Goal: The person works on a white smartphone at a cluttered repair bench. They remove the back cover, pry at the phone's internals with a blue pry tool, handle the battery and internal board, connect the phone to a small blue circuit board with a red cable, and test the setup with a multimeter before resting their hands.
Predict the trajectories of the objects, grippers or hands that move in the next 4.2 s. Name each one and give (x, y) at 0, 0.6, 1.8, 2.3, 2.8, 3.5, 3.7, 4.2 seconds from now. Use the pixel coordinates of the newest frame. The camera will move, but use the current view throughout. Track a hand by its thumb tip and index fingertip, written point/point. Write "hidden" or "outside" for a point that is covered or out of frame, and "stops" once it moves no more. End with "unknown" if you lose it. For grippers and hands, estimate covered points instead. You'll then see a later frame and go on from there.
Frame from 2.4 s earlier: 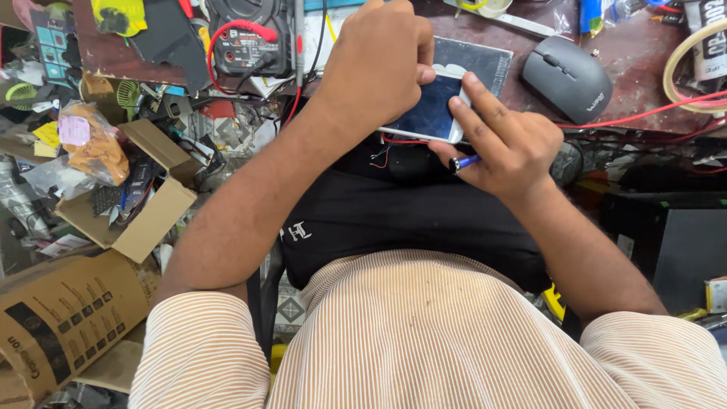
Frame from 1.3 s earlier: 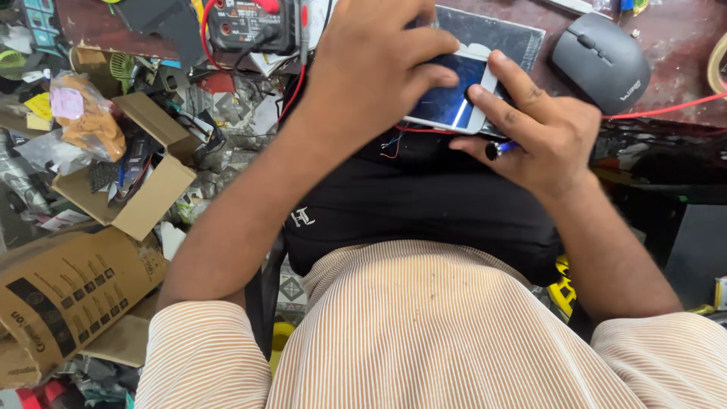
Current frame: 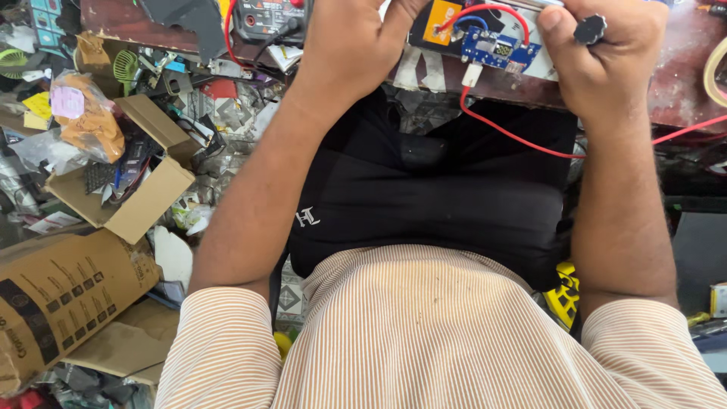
white smartphone: (517, 3) outside (442, 63) (440, 64) (440, 63) (447, 68) (452, 63) (461, 27)
small box with battery and blue circuit board: (491, 41) (490, 39) (513, 29) (523, 51) (525, 59) (437, 123) (449, 126) (479, 86)
blue screwdriver pry tool: (590, 30) (597, 30) (547, 149) hidden hidden (681, 9) stops
right hand: (554, 12)/(567, 47) (563, 16)/outside (499, 127)/(525, 89) unknown

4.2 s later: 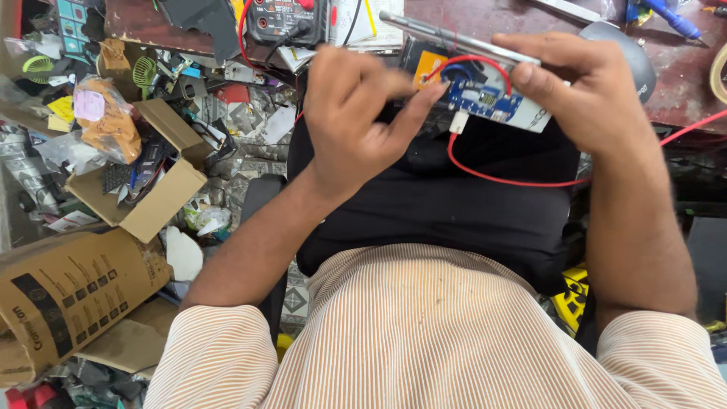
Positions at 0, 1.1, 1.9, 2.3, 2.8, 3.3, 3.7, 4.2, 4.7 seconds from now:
white smartphone: (460, 40) (473, 5) (480, 17) hidden hidden hidden hidden hidden hidden
small box with battery and blue circuit board: (477, 95) (488, 60) (485, 64) (485, 64) (486, 62) (493, 70) (490, 67) (486, 65) (482, 65)
left hand: (436, 86)/(402, 98) (475, 30)/(489, 1) (470, 18)/(464, 17) (475, 27)/(484, 14) (473, 16)/(456, 20) (487, 41)/(460, 16) (493, 39)/(495, 21) (486, 29)/(481, 21) (485, 33)/(483, 19)
right hand: (506, 73)/(501, 43) (526, 49)/(521, 40) (524, 16)/(517, 14) (513, 27)/(510, 25) (530, 21)/(524, 24) (530, 20)/(520, 28) (528, 33)/(520, 34) (531, 41)/(523, 37) (520, 52)/(512, 43)

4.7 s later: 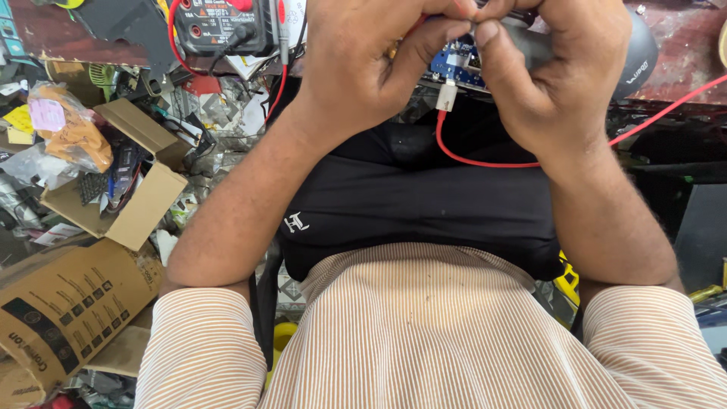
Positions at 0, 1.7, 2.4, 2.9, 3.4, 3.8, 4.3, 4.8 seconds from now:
white smartphone: hidden (492, 6) outside stops
small box with battery and blue circuit board: (460, 62) (466, 59) (473, 32) stops
black-handled soldering iron: hidden hidden hidden hidden hidden (703, 62) (616, 101) (592, 100)
left hand: (462, 23)/(458, 6) (462, 25)/(452, 6) (434, 38)/(430, 28) (408, 25)/(435, 7) (408, 30)/(430, 7) (420, 35)/(429, 5) (423, 37)/(431, 8) (421, 51)/(433, 13)
right hand: (506, 38)/(496, 29) (508, 17)/outside unknown

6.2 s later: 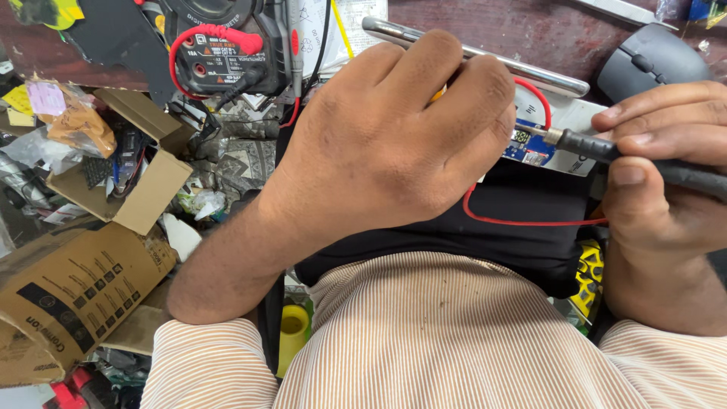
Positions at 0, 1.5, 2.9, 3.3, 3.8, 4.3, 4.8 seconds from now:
black-handled soldering iron: (636, 162) hidden (634, 156) (640, 157) (638, 157) (643, 160) (670, 129)
left hand: (449, 119)/(465, 99) (448, 124)/(471, 103) (440, 131)/(458, 104) (443, 134)/(451, 113) (442, 133)/(444, 119) (444, 137)/(447, 119) (441, 128)/(453, 111)
right hand: (612, 160)/(636, 141) outside (619, 152)/(638, 137) (620, 151)/(640, 136) (626, 155)/(640, 144) (638, 159)/(642, 146) (677, 138)/(675, 120)

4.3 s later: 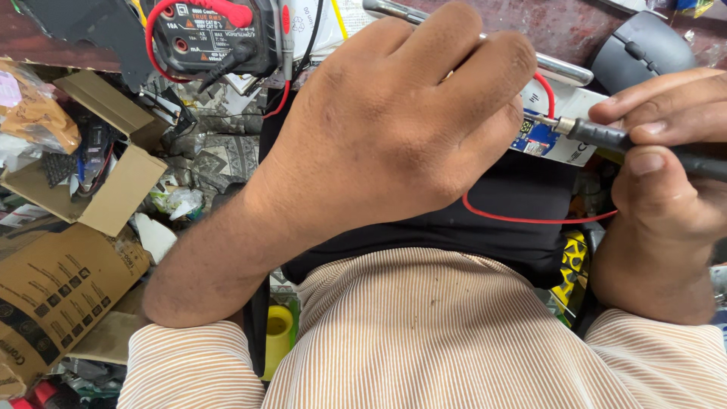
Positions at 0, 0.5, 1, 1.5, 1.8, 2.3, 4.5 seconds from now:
black-handled soldering iron: (647, 151) (676, 118) (709, 81) (688, 135) (693, 139) hidden hidden
left hand: (456, 122)/(460, 103) (453, 112)/(468, 94) (443, 115)/(466, 90) (450, 100)/(485, 87) (452, 107)/(484, 85) (477, 81)/(486, 66) (491, 44)/(486, 16)
right hand: (644, 149)/(645, 137) (683, 127)/(678, 111) (687, 124)/(696, 92) (667, 127)/(707, 71) (682, 128)/(717, 68) outside outside

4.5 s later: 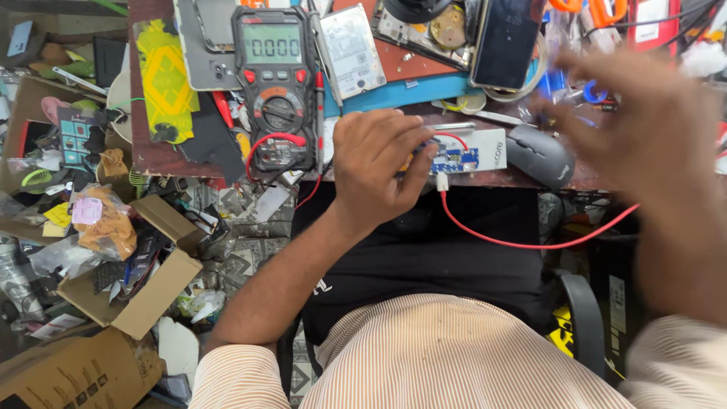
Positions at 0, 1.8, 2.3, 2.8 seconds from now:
left hand: (432, 145)/(426, 134) (476, 283)/(461, 272) (431, 269)/(428, 263) (466, 331)/(473, 291)

